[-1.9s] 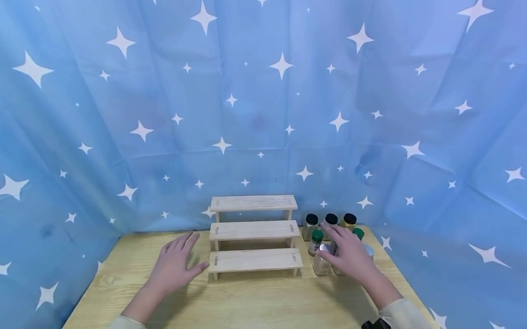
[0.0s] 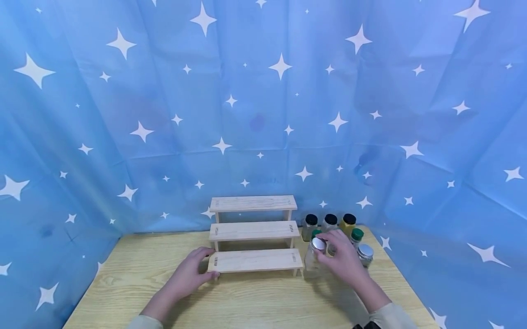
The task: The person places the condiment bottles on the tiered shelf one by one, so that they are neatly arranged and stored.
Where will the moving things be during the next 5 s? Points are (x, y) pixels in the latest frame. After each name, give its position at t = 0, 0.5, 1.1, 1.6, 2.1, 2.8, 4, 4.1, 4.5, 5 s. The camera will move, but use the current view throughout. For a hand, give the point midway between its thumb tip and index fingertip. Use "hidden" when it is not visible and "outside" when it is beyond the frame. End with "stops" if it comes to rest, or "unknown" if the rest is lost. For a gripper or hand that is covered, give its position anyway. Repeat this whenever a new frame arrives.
silver-lidded glass jar of beige spice: (315, 254) (300, 232) (273, 212) (252, 201) (236, 194) (229, 194) stops
right hand: (322, 245) (305, 223) (277, 199) (256, 189) (239, 181) (231, 180) (267, 202) (276, 206) (311, 224) (338, 245)

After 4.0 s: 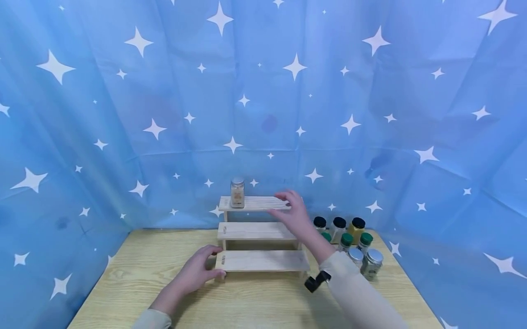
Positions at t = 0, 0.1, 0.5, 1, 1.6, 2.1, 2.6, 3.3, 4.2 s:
silver-lidded glass jar of beige spice: (355, 257) (355, 257) (355, 257) (355, 257) (351, 260) (349, 260) (342, 245) (309, 217) (268, 194)
right hand: (277, 203) (286, 207) (321, 226) (348, 249) (357, 255) (355, 254) (348, 238) (314, 207) (270, 181)

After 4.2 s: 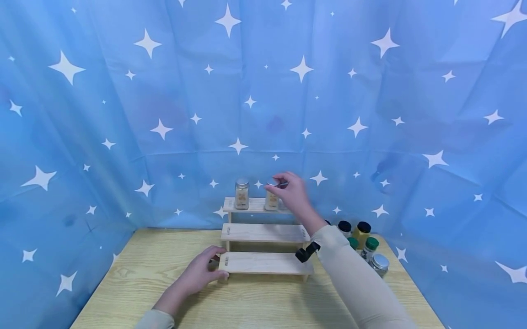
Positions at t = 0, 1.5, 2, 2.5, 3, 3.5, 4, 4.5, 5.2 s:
silver-lidded glass jar of green herbs: (379, 265) (379, 265) (379, 265) (379, 265) (378, 268) (376, 261) (366, 246) (338, 222) (303, 195)
right hand: (275, 182) (310, 208) (362, 238) (385, 255) (383, 259) (381, 251) (370, 235) (343, 209) (309, 184)

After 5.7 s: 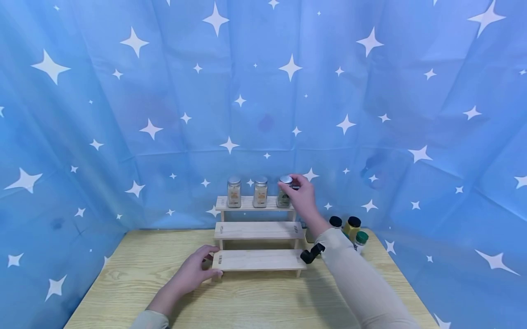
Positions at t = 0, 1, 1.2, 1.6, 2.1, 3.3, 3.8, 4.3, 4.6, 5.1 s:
small green-capped spice bottle: (319, 244) (319, 244) (319, 244) (319, 244) (319, 244) (319, 240) (313, 222) (276, 218) (259, 217) (243, 220)
right hand: (289, 181) (305, 191) (315, 199) (327, 219) (326, 233) (325, 233) (320, 214) (281, 211) (263, 210) (246, 212)

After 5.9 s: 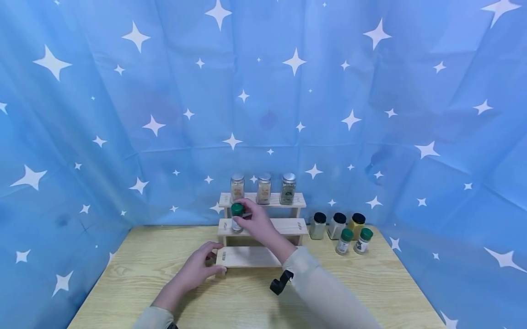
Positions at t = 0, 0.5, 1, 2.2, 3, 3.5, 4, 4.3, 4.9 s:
small green-capped spice bottle: (344, 241) (344, 241) (344, 241) (344, 241) (345, 241) (343, 242) (338, 231) (328, 226) (304, 216)
right hand: (240, 210) (240, 209) (263, 216) (352, 232) (352, 235) (350, 235) (343, 225) (333, 219) (307, 209)

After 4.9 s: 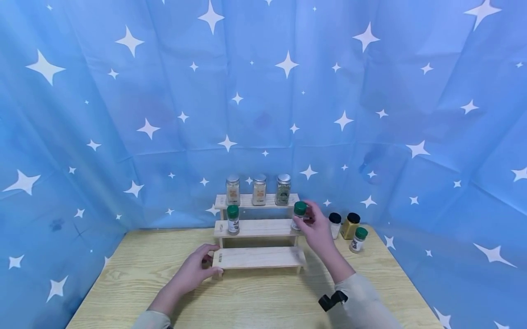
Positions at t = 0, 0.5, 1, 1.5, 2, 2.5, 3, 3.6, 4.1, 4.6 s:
small green-capped spice bottle: (298, 216) (276, 216) (264, 217) stops
right hand: (302, 209) (279, 210) (268, 210) (263, 212) (266, 212) (295, 219) (332, 221) (363, 226) (369, 230) (366, 232)

